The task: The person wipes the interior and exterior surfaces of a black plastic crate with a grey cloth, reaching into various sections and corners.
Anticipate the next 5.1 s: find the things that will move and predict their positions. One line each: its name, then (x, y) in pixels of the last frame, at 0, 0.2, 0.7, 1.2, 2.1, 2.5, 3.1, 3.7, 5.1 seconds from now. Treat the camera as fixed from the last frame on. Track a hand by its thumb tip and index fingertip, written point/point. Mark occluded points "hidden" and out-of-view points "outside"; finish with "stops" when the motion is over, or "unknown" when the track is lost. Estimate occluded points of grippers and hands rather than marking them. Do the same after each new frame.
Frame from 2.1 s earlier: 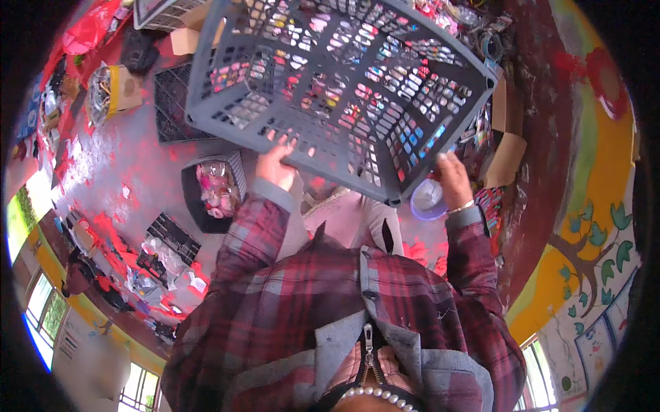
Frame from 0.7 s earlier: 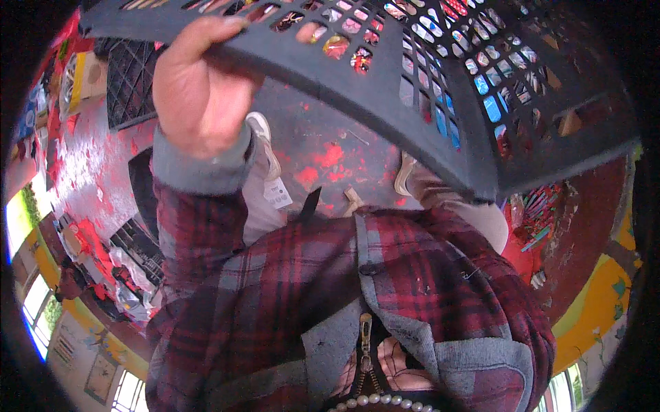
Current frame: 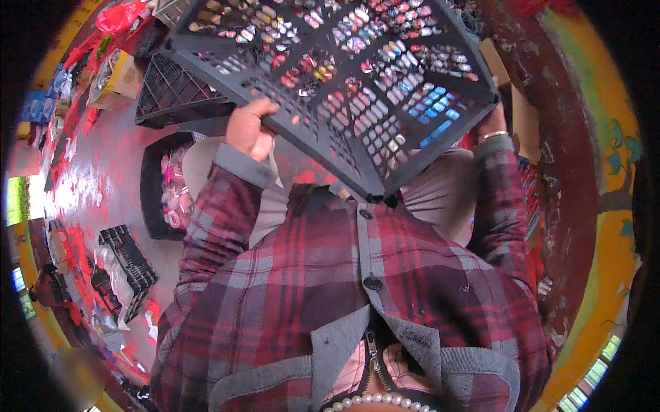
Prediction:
black perforated plastic crate: (345, 67) (346, 87) (335, 119) (333, 134) (345, 119) (338, 114) stops
grey cloth: (462, 184) (462, 184) (462, 184) (462, 184) (462, 184) (453, 190) (473, 198) (484, 199) (499, 201)
left hand: (276, 105)/(269, 86) (292, 124)/(290, 115) (308, 148)/(311, 149) (327, 164)/(330, 162) (332, 155)/(337, 169) (332, 151)/(332, 161) (329, 148)/(330, 154) (332, 141)/(335, 146) (342, 140)/(347, 146)
right hand: (495, 85)/(475, 80) (493, 91)/(471, 86) (430, 83)/(428, 85) (416, 89)/(414, 91) (482, 176)/(482, 169) (446, 200)/(464, 195) (479, 205)/(476, 200) (491, 203)/(493, 202) (511, 203)/(506, 200)

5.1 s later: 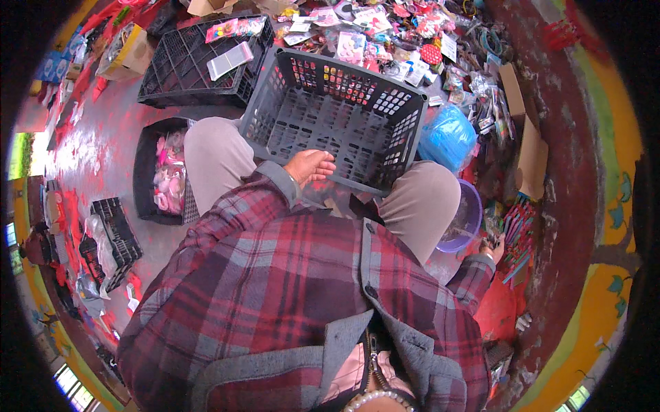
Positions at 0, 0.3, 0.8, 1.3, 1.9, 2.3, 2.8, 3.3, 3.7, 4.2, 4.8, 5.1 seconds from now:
grey cloth: (491, 237) (494, 241) (491, 230) (490, 246) (499, 245) (504, 238) (501, 236) (532, 211) (313, 131) (275, 112) (353, 78) (308, 19)
left hand: (330, 151)/(335, 158) (328, 149)/(333, 158) (323, 148)/(329, 156) (321, 148)/(327, 155) (323, 147)/(329, 156) (321, 147)/(327, 156) (322, 149)/(327, 157) (338, 142)/(346, 147) (312, 139)/(319, 136) (252, 89)/(257, 87) (268, 80)/(272, 86) (266, 85)/(254, 86)
right hand: (503, 240)/(500, 236) (509, 239)/(509, 237) (503, 234)/(500, 227) (502, 249)/(499, 244) (509, 243)/(506, 241) (515, 233)/(508, 236) (512, 232)/(505, 233) (544, 217)/(545, 202) (327, 116)/(319, 106) (314, 93)/(312, 86) (360, 49)/(358, 49) (323, 19)/(323, 16)

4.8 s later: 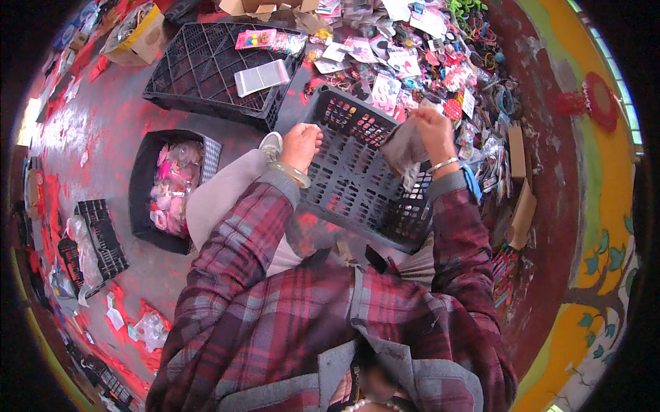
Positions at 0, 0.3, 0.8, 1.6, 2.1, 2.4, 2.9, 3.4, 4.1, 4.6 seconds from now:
black perforated plastic crate: (361, 170) (354, 171) (352, 180) (362, 179) (362, 179) (360, 172) (359, 171) stops
grey cloth: (405, 147) (372, 68) (325, 87) (431, 148) (339, 91) (319, 86) (307, 107) (278, 151) (275, 171) (321, 211)
left hand: (313, 125)/(315, 131) (300, 122)/(284, 119) (302, 127)/(293, 133) (303, 126)/(292, 130) (302, 124)/(295, 127) (292, 120)/(293, 122) (274, 119)/(283, 119) (193, 64)/(219, 54) (220, 55)/(245, 57) (217, 66)/(239, 71)
right hand: (415, 116)/(411, 113) (385, 71)/(383, 67) (326, 98)/(333, 81) (426, 151)/(433, 147) (307, 84)/(313, 87) (301, 111)/(305, 104) (289, 125)/(294, 120) (279, 173)/(272, 164) (270, 203)/(264, 189) (321, 235)/(317, 225)

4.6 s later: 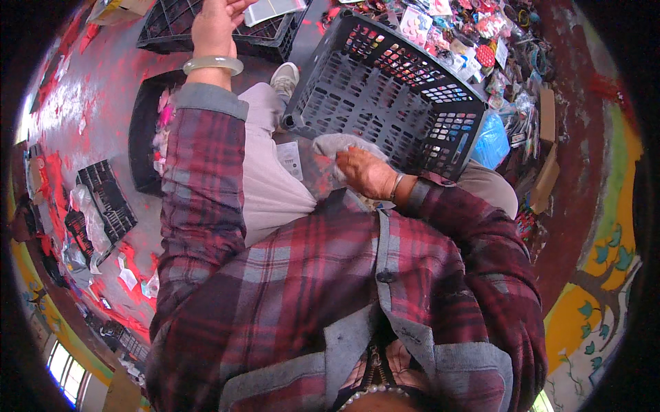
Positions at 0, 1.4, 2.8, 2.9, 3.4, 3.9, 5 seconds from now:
black perforated plastic crate: (382, 103) (382, 114) (359, 114) (357, 113) (369, 110) (367, 116) (371, 115)
grey cloth: (343, 147) (425, 188) (461, 74) (460, 74) (459, 138) (493, 91) (441, 83)
left hand: outside (344, 27)/(330, 31) (288, 64)/(276, 65) (292, 63)/(280, 65) (298, 61)/(287, 62) stops
right hand: (343, 174)/(339, 163) (431, 201)/(426, 186) (463, 83)/(465, 83) (465, 83)/(467, 81) (460, 146)/(476, 138) (491, 85)/(492, 82) (435, 95)/(437, 86)

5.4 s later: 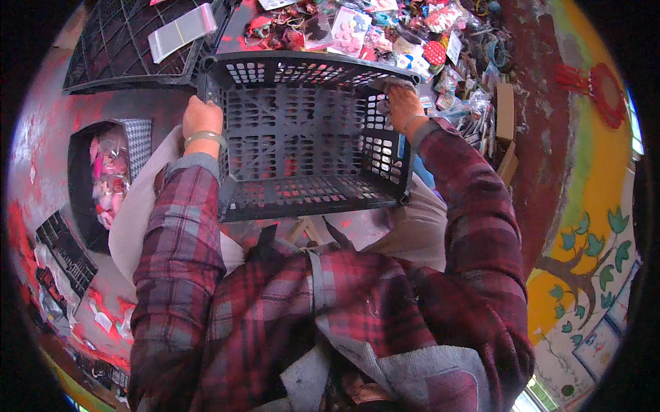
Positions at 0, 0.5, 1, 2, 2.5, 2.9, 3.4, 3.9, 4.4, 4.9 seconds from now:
grey cloth: (393, 87) (356, 94) (401, 96) (394, 129) (396, 144) (342, 180) (284, 176) (303, 183) (273, 181) (260, 172)
right hand: (392, 108)/(389, 88) (353, 103)/(355, 92) (404, 122)/(404, 115) (395, 139)/(399, 128) (392, 168)/(392, 166) (346, 190)/(331, 188) (291, 193)/(290, 190) (309, 191)/(310, 189) (267, 189)/(272, 190) (264, 178)/(260, 175)

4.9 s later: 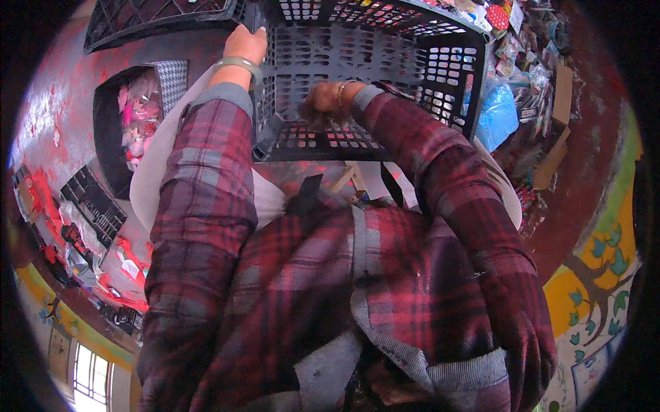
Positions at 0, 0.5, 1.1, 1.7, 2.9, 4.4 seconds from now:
grey cloth: (311, 112) (276, 122) (276, 133) (281, 120) (361, 132) (393, 38)
right hand: (316, 119)/(311, 115) (280, 125)/(277, 121) (288, 139)/(274, 140) (290, 124)/(284, 121) (394, 162)/(381, 149) (423, 35)/(419, 29)

